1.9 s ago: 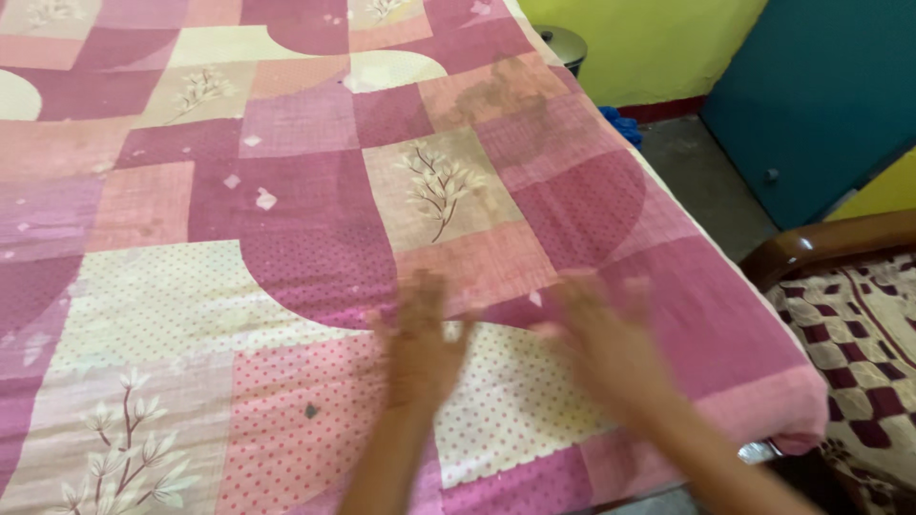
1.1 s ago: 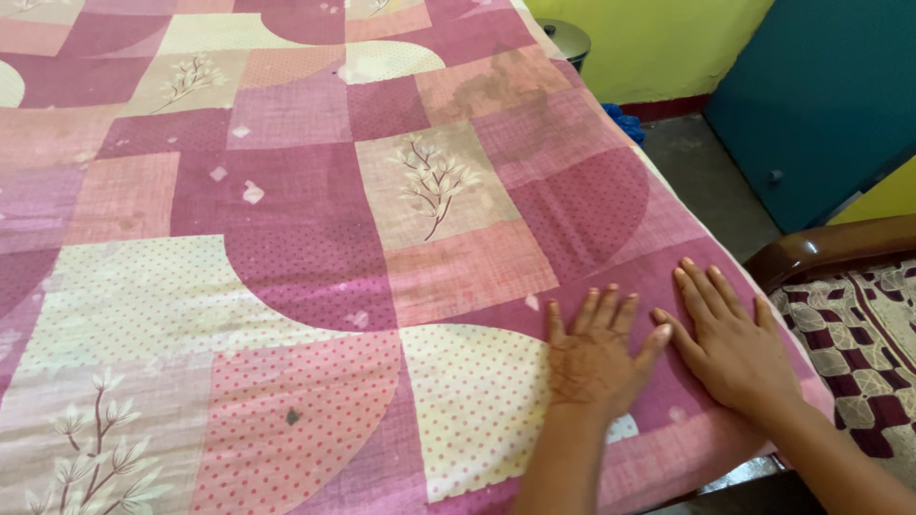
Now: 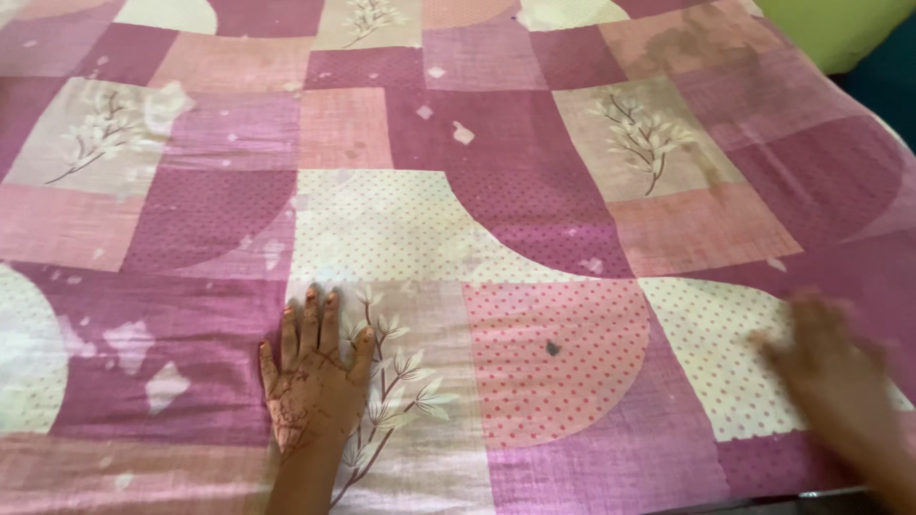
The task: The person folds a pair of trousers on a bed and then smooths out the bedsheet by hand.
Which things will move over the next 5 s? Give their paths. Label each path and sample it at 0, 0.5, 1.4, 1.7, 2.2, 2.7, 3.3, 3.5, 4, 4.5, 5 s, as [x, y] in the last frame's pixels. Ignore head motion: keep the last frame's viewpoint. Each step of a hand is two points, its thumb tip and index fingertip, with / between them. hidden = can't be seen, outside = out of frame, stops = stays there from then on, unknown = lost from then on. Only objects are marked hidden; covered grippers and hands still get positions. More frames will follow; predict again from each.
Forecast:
pink patchwork bedsheet: [451, 257] [421, 260] [329, 311] [287, 313] [233, 330] [190, 298] [72, 272] [61, 261] outside outside outside
left hand: [367, 333]/[330, 290] [366, 340]/[328, 299] [331, 376]/[297, 331] [226, 396]/[194, 332] [207, 389]/[175, 345] [257, 371]/[240, 326] outside outside outside outside outside
right hand: [757, 354]/[784, 294] [419, 438]/[416, 415] [528, 325]/[553, 267] [539, 323]/[561, 267] [196, 409]/[206, 342] [271, 366]/[284, 316] [276, 363]/[287, 308] [281, 341]/[317, 300] outside outside outside

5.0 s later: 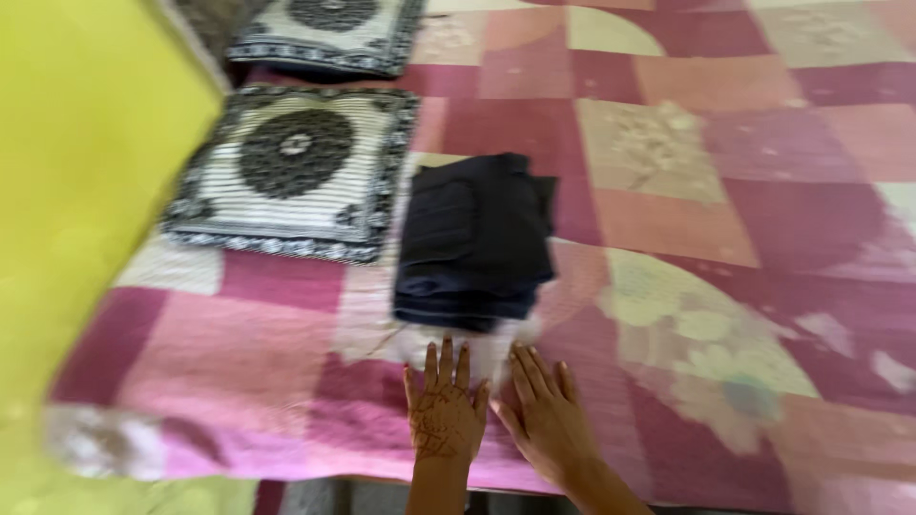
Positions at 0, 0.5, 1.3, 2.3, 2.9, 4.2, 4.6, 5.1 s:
pink patchwork bedsheet: [601, 257] [725, 255] [768, 217] outside outside outside outside outside
left hand: [485, 385]/[462, 346] [742, 415]/[687, 356] [633, 348]/[594, 314] outside [868, 409]/[810, 361] outside outside outside
right hand: [495, 396]/[513, 345] [801, 421]/[834, 374] [709, 392]/[697, 344] outside outside outside outside outside

